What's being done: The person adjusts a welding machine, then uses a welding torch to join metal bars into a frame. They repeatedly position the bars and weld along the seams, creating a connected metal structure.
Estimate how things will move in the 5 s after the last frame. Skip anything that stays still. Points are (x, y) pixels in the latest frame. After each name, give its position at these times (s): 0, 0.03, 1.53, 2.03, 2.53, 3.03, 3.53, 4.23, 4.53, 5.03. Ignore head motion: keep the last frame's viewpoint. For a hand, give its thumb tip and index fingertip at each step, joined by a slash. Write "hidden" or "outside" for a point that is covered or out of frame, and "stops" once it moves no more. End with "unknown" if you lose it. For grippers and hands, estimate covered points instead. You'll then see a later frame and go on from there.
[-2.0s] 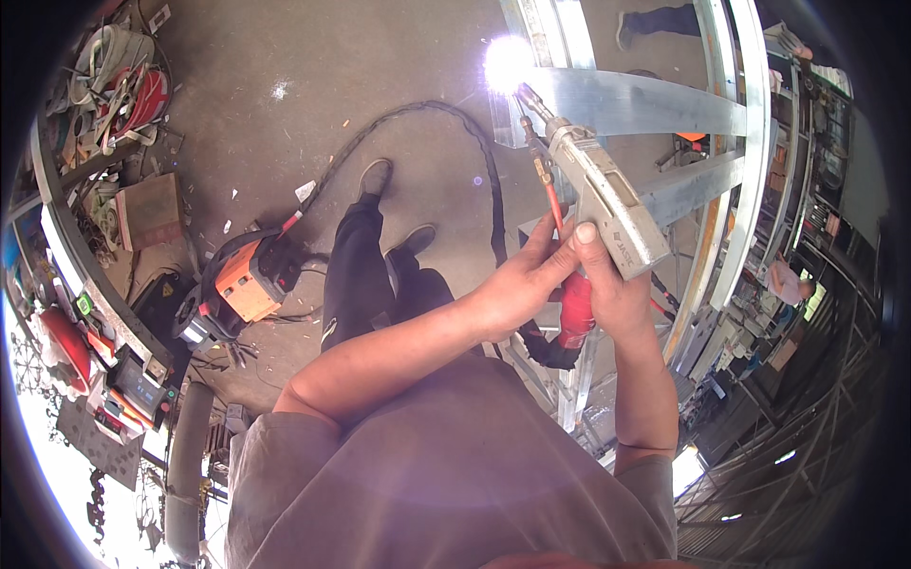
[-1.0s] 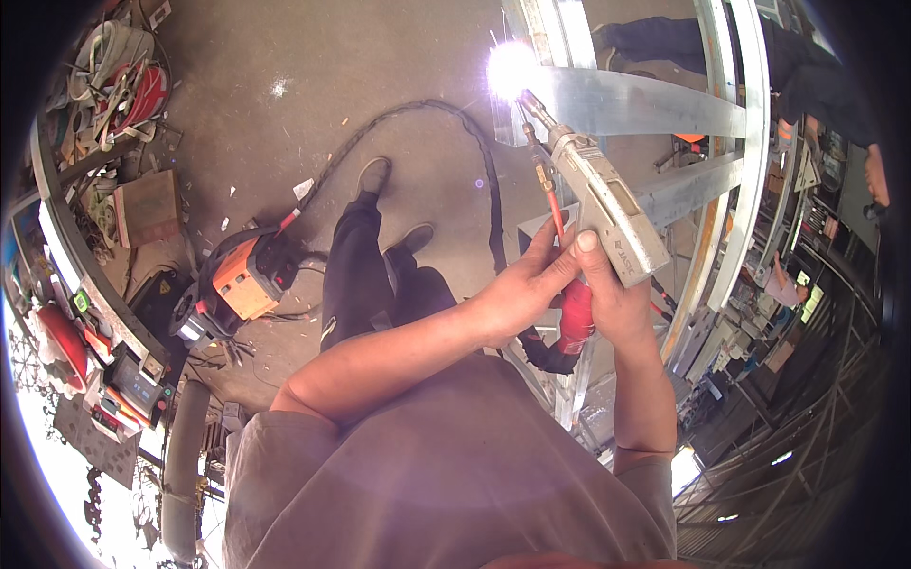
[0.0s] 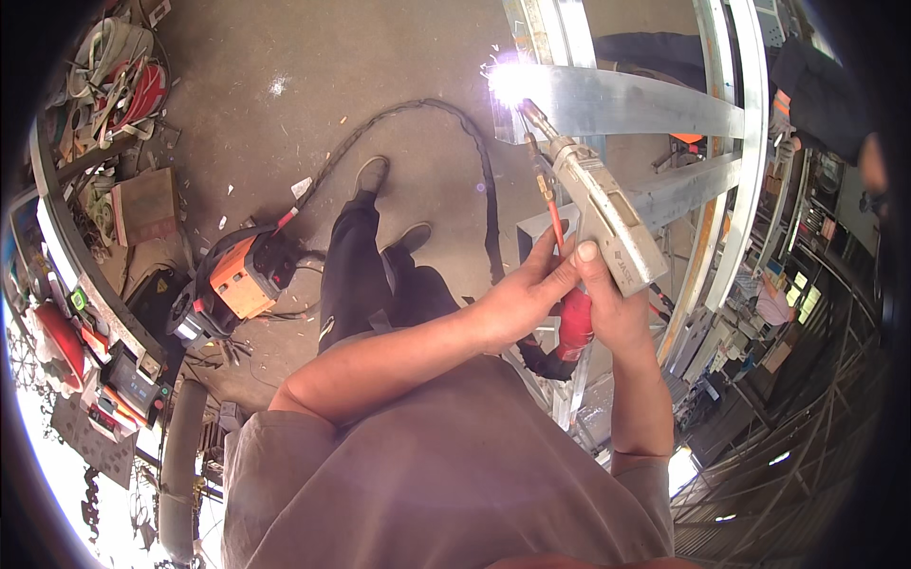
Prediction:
silver welding torch with red grip: (598, 208) (598, 208) (598, 223) (597, 230) (596, 237) (596, 243) (596, 248) (594, 255) (593, 257) (611, 280)
left hand: (581, 256)/(563, 228) (581, 255)/(563, 228) (582, 268)/(563, 241) (582, 276)/(563, 249) (581, 282)/(560, 254) (580, 288)/(559, 262) (580, 292)/(562, 265) (578, 300)/(563, 272) (579, 300)/(561, 271) (589, 330)/(566, 273)
right hand: (580, 249)/(577, 223) (580, 250)/(577, 224) (584, 260)/(576, 251) (581, 271)/(578, 247) (579, 277)/(578, 252) (582, 279)/(574, 273) (579, 289)/(575, 265) (578, 295)/(575, 272) (576, 297)/(575, 271) (587, 327)/(582, 301)

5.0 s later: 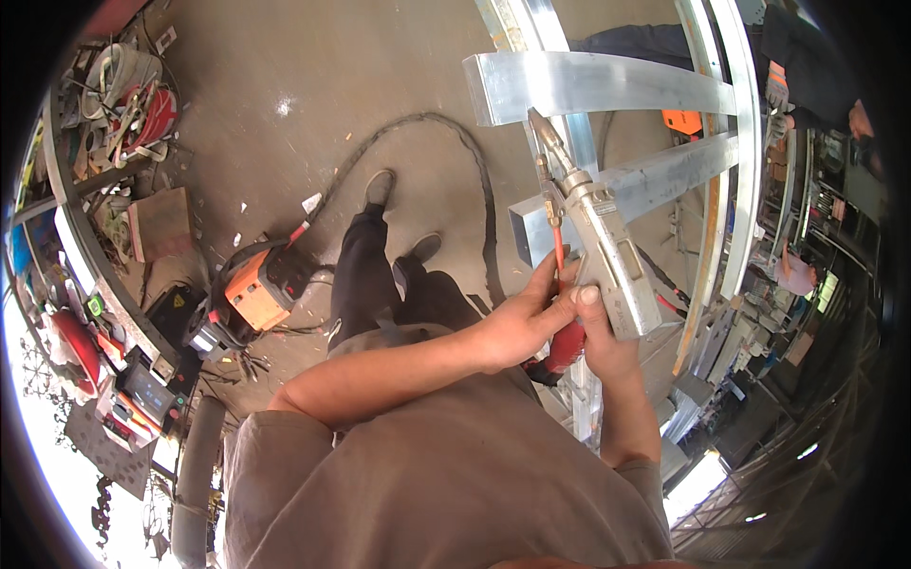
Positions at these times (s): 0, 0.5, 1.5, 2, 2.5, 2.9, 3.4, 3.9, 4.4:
silver welding torch with red grip: (601, 245) (606, 280) (605, 340) (639, 339) (638, 300) (637, 282) (634, 329) (623, 357) (652, 317)
left hand: (581, 294)/(559, 249) (577, 321)/(559, 278) (595, 160)/(599, 114) (551, 242)/(579, 190) (446, 237)/(422, 222) (399, 163)/(389, 171) outside outside unknown
right hand: (579, 291)/(574, 270) (587, 320)/(583, 293) (584, 352)/(616, 333) (626, 344)/(623, 338) (629, 306)/(618, 305) (630, 284)/(618, 287) (621, 326)/(610, 324) (629, 343)/(617, 345) (647, 315)/(635, 311)

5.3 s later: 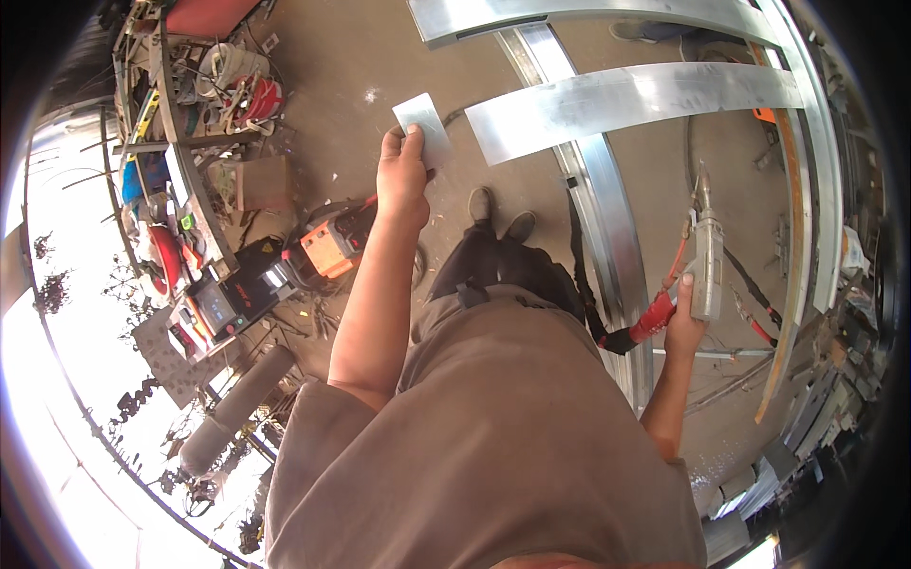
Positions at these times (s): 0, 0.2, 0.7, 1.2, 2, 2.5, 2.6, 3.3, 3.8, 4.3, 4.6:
silver welding torch with red grip: (706, 262) (700, 255) (685, 226) (671, 192) (639, 210) stops
small rectangular metal plate: (423, 129) (440, 145) (480, 141) stops
left hand: (413, 128)/(414, 129) (438, 142)/(430, 144) (476, 145)/(464, 146) (479, 131)/(479, 126) (489, 134)/(480, 126) stops
right hand: (685, 275)/(682, 269) (678, 273)/(675, 265) (664, 252)/(660, 241) (653, 225)/(649, 212) (621, 241)/(624, 221) stops

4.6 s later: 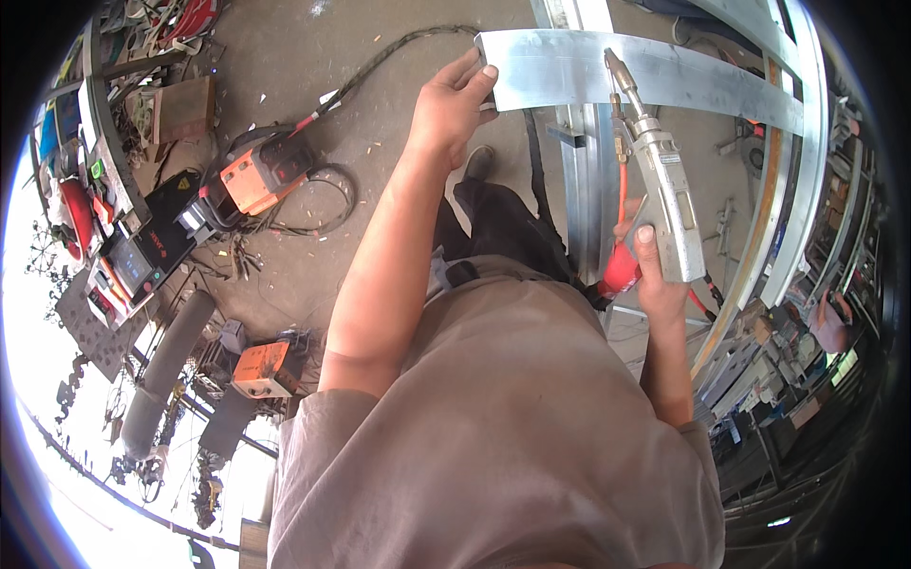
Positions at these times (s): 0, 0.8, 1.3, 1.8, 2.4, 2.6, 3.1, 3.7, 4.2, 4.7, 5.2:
silver welding torch with red grip: (665, 198) (662, 202) (617, 172) (595, 160) (591, 161) (585, 160) (584, 161) (592, 170) (578, 160) (604, 185) (595, 243)
left hand: (495, 70)/(476, 59) (493, 68)/(470, 63) (498, 73)/(477, 74) stops
right hand: (644, 226)/(638, 199) (640, 231)/(634, 202) (598, 204)/(599, 178) (575, 189)/(583, 155) (570, 194)/(583, 149) (565, 195)/(581, 138) (561, 197)/(577, 141) (568, 204)/(587, 148) (553, 193)/(581, 137) (568, 221)/(598, 167) (567, 269)/(595, 219)

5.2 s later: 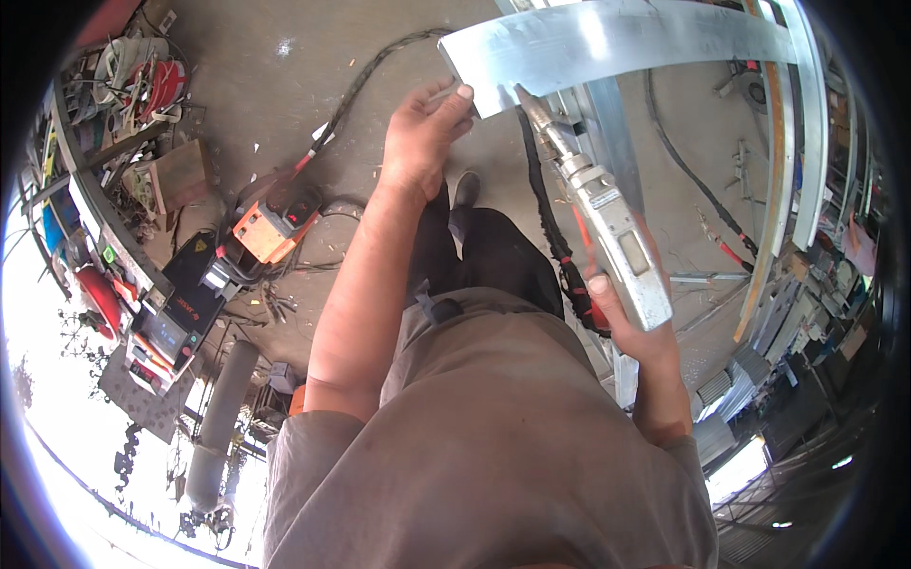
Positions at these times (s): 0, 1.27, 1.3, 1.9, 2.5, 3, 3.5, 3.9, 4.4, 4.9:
silver welding torch with red grip: (616, 240) (577, 236) (577, 236) (576, 237) (575, 237) (577, 246) (537, 236) (525, 229) stops
left hand: (463, 88)/(455, 87) (554, 242)/(541, 207) (554, 242)/(540, 206) (551, 244)/(539, 206) (552, 244)/(541, 205) (557, 253)/(540, 213) (542, 250)/(518, 204) (525, 239)/(497, 194) stops
right hand: (591, 276)/(611, 213) (561, 272)/(569, 219) (561, 271)/(568, 219) (558, 271)/(563, 224) (556, 272)/(565, 223) (557, 281)/(566, 231) (520, 261)/(532, 211) (509, 253)/(523, 203) stops

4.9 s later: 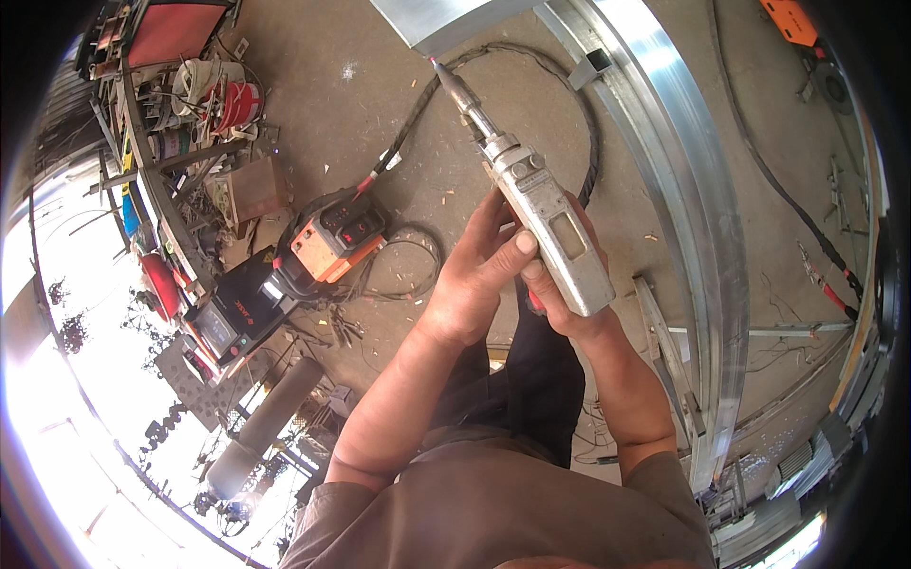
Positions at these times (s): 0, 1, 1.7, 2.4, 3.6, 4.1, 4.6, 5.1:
silver welding torch with red grip: (548, 226) (547, 224) (547, 227) (592, 296) (545, 18) (551, 23) (551, 30) (540, 25)
left hand: (532, 234)/(522, 188) (532, 232)/(523, 186) (533, 233)/(527, 187) (585, 330)/(573, 227) (581, 274)/(607, 162) (579, 290)/(608, 167) (582, 285)/(605, 165) (569, 282)/(598, 157)
right hand: (519, 261)/(544, 188) (518, 258)/(542, 185) (519, 260)/(545, 186) (562, 344)/(589, 246) (446, 61)/(489, 88) (448, 87)/(494, 88) (468, 81)/(503, 101) (455, 80)/(498, 98)

